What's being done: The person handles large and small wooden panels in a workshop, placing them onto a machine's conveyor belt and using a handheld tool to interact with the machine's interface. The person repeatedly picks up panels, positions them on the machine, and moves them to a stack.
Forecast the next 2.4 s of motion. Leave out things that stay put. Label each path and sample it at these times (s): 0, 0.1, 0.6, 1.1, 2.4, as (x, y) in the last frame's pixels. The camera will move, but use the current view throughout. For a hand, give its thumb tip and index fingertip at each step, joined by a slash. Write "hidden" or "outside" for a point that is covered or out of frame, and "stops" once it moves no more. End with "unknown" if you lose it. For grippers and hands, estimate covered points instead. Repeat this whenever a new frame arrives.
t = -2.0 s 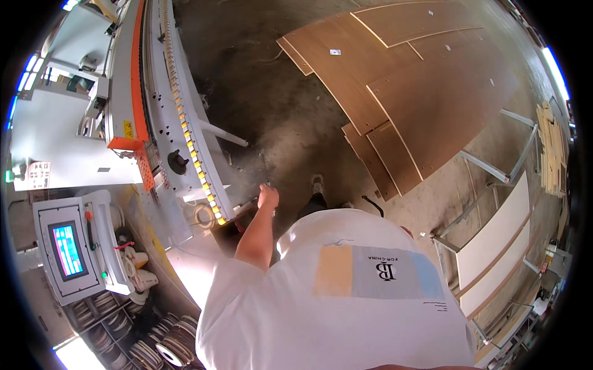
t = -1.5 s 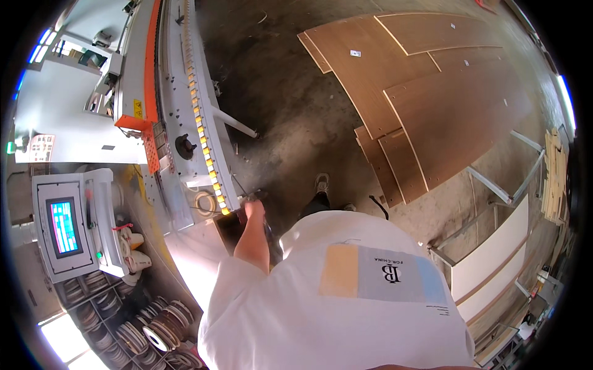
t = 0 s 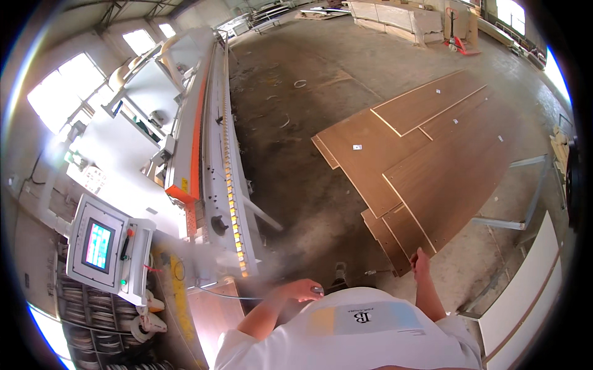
air blow gun with hose: (317, 290) (315, 294) (305, 253) (312, 285) hidden
left hand: (321, 298)/(319, 297) (320, 300)/(318, 301) (300, 257)/(311, 255) (200, 270)/(204, 269) (182, 298)/(180, 297)
right hand: (418, 249)/(413, 257) (414, 240)/(409, 250) (321, 265)/(324, 248) (309, 292)/(321, 292) (279, 294)/(278, 285)

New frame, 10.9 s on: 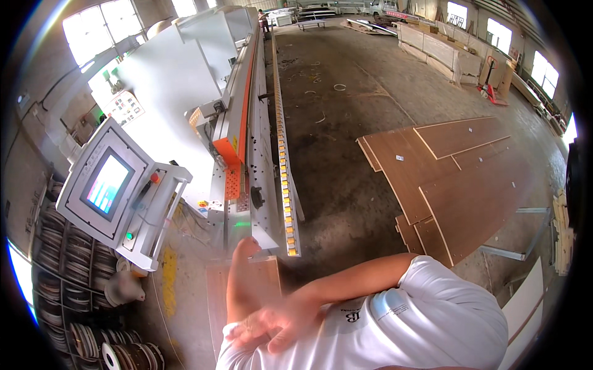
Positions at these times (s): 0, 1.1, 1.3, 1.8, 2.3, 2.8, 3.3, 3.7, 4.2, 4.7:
long support rail with yellow rollers: (282, 153) (283, 143) (284, 144) (300, 145) (330, 138) (336, 135) (331, 142) stops
right hand: (274, 351)/(238, 341) (392, 293)/(392, 295) (391, 292)/(391, 294) (391, 290)/(391, 292) (394, 292)/(393, 294) (396, 296)/(395, 298) (392, 294)/(391, 295) (404, 302)/(402, 306) (425, 292)/(421, 295) (448, 266)/(444, 275)

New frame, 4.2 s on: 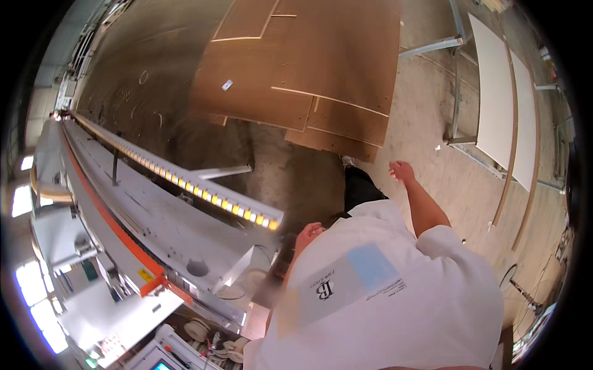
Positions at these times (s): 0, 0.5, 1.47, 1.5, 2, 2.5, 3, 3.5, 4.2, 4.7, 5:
large long brown wooden panel: (338, 46) (350, 47) (350, 6) (348, 6) (344, 1) (309, 32) (279, 152) (258, 209) (264, 187) (267, 180) (263, 184)
left hand: (320, 230)/(319, 226) (327, 216)/(324, 215) (326, 175)/(327, 174) (326, 167)/(327, 166) (315, 104)/(315, 110) (271, 153)/(274, 156) (252, 275)/(256, 272) (241, 313)/(242, 313) (281, 291)/(265, 298) stops
right hand: (392, 165)/(391, 169) (390, 112)/(394, 120) (400, 105)/(397, 119) (398, 104)/(395, 119) (366, 102)/(359, 117) (374, 62)/(372, 73) (367, 124)/(369, 131) (348, 198)/(347, 202) (379, 88)/(372, 94) (387, 83)/(377, 90) (381, 84)/(372, 92)

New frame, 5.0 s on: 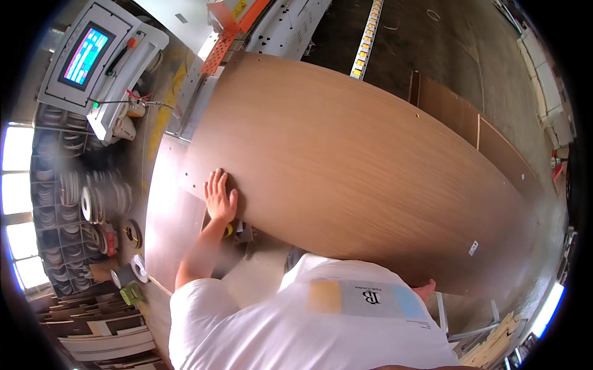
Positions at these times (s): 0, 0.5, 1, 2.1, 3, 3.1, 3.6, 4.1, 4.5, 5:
large long brown wooden panel: (357, 166) (338, 149) (328, 138) (403, 92) (511, 110) stops
short brown wooden panel with groove and label: (432, 243) (432, 243) (432, 243) (432, 243) (432, 243) (432, 243) (429, 244) (430, 246) (436, 247) (402, 223)
left hand: (233, 191)/(224, 173) (218, 175)/(210, 159) (224, 159)/(217, 143) (253, 75)/(250, 66) (342, 242)/(343, 239) (328, 242)/(329, 238) (310, 229)/(310, 228) (327, 228)/(329, 227) (379, 233)/(375, 230) (324, 180)/(319, 175)
right hand: (431, 277)/(425, 267) (427, 258)/(418, 249) (432, 239)/(420, 232) (383, 238)/(380, 238) (369, 270)/(363, 273) (370, 270)/(364, 273) (380, 260)/(370, 265) (380, 271)/(369, 265) (376, 261)/(364, 251) (395, 273)/(386, 268)

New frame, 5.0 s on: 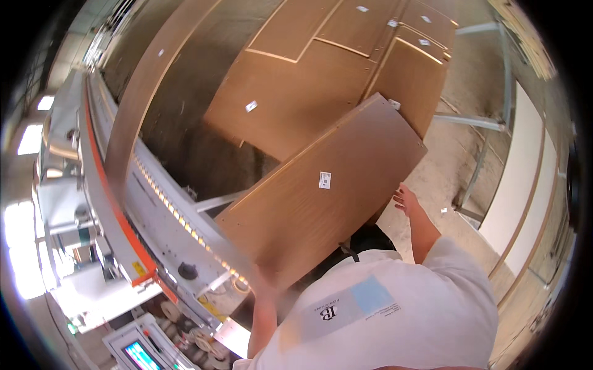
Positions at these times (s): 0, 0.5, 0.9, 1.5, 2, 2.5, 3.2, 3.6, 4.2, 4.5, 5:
long support rail with yellow rollers: (171, 209) (171, 209) (171, 209) (171, 209) (171, 209) (171, 209) (171, 209) (191, 227) (181, 218) (176, 210) (177, 208)
short brown wooden panel with groove and label: (324, 190) (302, 221) (255, 239) (227, 254) (215, 259) (201, 246) (174, 196) stops
short brown wooden panel with label: (264, 122) (264, 122) (264, 122) (264, 122) (264, 122) (264, 122) (264, 122) (264, 122) (267, 123) (275, 133) (283, 145)
left hand: (257, 264)/(258, 261) (236, 292)/(245, 289) (224, 307)/(232, 308) (238, 303)/(228, 303) (233, 301)/(223, 303) (219, 287)/(210, 289) (221, 250)/(207, 248) (228, 251)/(209, 251) (228, 255)/(209, 253) (228, 252)/(209, 251) (287, 184)/(290, 186)
right hand: (399, 184)/(396, 189) (391, 179)/(387, 182) (333, 187)/(332, 191) (302, 190)/(307, 193) (284, 201)/(288, 202) (262, 189)/(267, 189) (269, 199)/(273, 201) (330, 173)/(335, 177) (328, 162)/(338, 166) (352, 174)/(359, 175) (393, 184)/(391, 191)

